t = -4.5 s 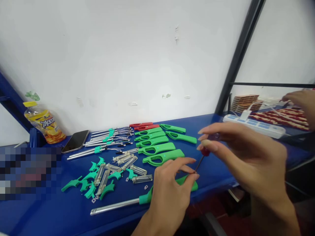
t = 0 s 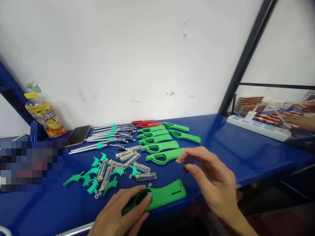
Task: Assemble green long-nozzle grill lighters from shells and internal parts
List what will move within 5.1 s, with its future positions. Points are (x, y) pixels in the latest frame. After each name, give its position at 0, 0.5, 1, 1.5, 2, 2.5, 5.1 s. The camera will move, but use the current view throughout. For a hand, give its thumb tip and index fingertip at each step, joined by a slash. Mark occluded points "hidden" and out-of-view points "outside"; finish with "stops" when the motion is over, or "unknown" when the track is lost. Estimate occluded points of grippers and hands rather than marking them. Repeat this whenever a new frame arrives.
small red-handled screwdriver: (187, 167) (190, 171) (190, 169) (189, 169) (189, 174) (188, 172) (179, 167)
assembled green long-nozzle lighter: (135, 205) (136, 205) (136, 205) (136, 205) (136, 205) hidden (193, 146)
right hand: (187, 163)/(183, 153) (193, 163)/(192, 159) (204, 166)/(186, 149) (191, 162)/(185, 153) (191, 168)/(188, 164) (190, 166)/(184, 160) (211, 160)/(208, 148)

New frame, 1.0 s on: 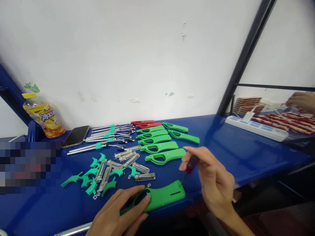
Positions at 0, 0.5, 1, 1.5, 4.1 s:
small red-handled screwdriver: (189, 169) (188, 169) (188, 174) (187, 172) (178, 167)
assembled green long-nozzle lighter: (135, 205) (135, 205) (135, 206) hidden (192, 146)
right hand: (203, 166)/(185, 149) (190, 163)/(184, 154) (190, 168)/(186, 164) (188, 166)/(183, 160) (210, 161)/(207, 149)

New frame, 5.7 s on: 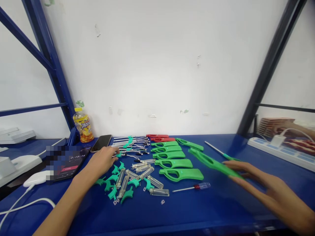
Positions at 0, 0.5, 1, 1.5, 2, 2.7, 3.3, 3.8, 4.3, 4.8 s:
green shell half, hollow side: (217, 167) (189, 213) (189, 216) stops
green shell cover half: (217, 163) (191, 206) (229, 169) (221, 172) (228, 176) stops
metal nozzle tube with teal collar and wires: (119, 155) (119, 156) (118, 153) (124, 158) (136, 169) (146, 170) (149, 169) (152, 173) (152, 175) (153, 176)
right hand: (232, 179)/(226, 165) (204, 216)/(195, 199) (239, 180)/(236, 174) (236, 184)/(230, 179) (156, 171)/(151, 162) (167, 169)/(160, 170) (171, 171)/(160, 171) (173, 170)/(161, 170) (173, 171)/(164, 174) (173, 172)/(168, 177)

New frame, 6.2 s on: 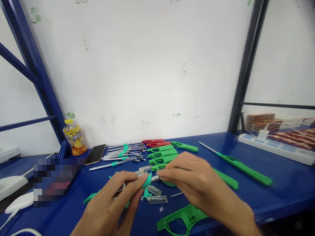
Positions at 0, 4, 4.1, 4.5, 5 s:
metal nozzle tube with teal collar and wires: (147, 180) (151, 223) stops
right hand: (168, 173)/(157, 179) (190, 223)/(189, 219) (190, 223)/(189, 218) (192, 223)/(190, 222) (193, 223)/(193, 223)

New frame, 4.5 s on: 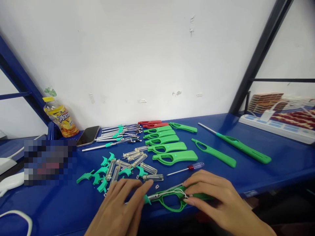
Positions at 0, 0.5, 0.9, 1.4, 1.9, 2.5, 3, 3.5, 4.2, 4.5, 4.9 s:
teal plastic trigger: (142, 172) (142, 172) (141, 171) (159, 177) (175, 198) (175, 197) (176, 197) (176, 195) (177, 195) (178, 196) (181, 197)
left hand: (132, 193)/(150, 177) (135, 163)/(140, 166) (134, 164)/(136, 169) (142, 171)/(146, 177) (155, 201)/(164, 195) (156, 204)/(162, 198) (157, 192)/(164, 196) (158, 189)/(165, 195) (159, 189)/(165, 197) (151, 195)/(168, 196) (163, 196)/(175, 195)
right hand: (186, 199)/(184, 199) (187, 199)/(188, 199) (187, 198)/(186, 199) (187, 198)/(189, 201) (188, 197)/(192, 202) (189, 194)/(190, 197) (187, 199)/(192, 201) (188, 197)/(193, 200) (189, 195)/(193, 199) (188, 198)/(195, 203) (188, 197)/(193, 202)

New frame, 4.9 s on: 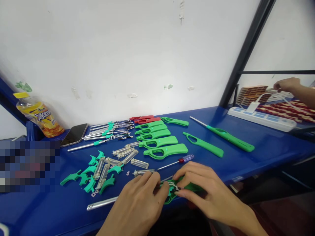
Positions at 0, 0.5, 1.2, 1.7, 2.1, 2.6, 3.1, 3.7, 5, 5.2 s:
green shell half, hollow side: (175, 190) (174, 190) (174, 190) (174, 190) (173, 190) (172, 189) (172, 189) (171, 189) stops
teal plastic trigger: (170, 190) (170, 188) hidden hidden (170, 188) (170, 186) (170, 187) (168, 189) (164, 192) (163, 191)
left hand: (152, 191)/(164, 189) (160, 192)/(165, 191) (161, 196)/(167, 194) (162, 196)/(166, 193) (158, 193)/(165, 190) (157, 193)/(163, 188) (158, 193)/(163, 190) (153, 194)/(162, 190) (139, 194)/(159, 188) (137, 191)/(160, 188)
right hand: (177, 190)/(182, 194) (177, 187)/(182, 192) (175, 192)/(183, 195) (173, 191)/(183, 193) (174, 190)/(181, 193) (174, 185)/(178, 192) (174, 188)/(174, 192) (173, 185)/(178, 194) (171, 184)/(173, 191) (171, 183)/(175, 191)

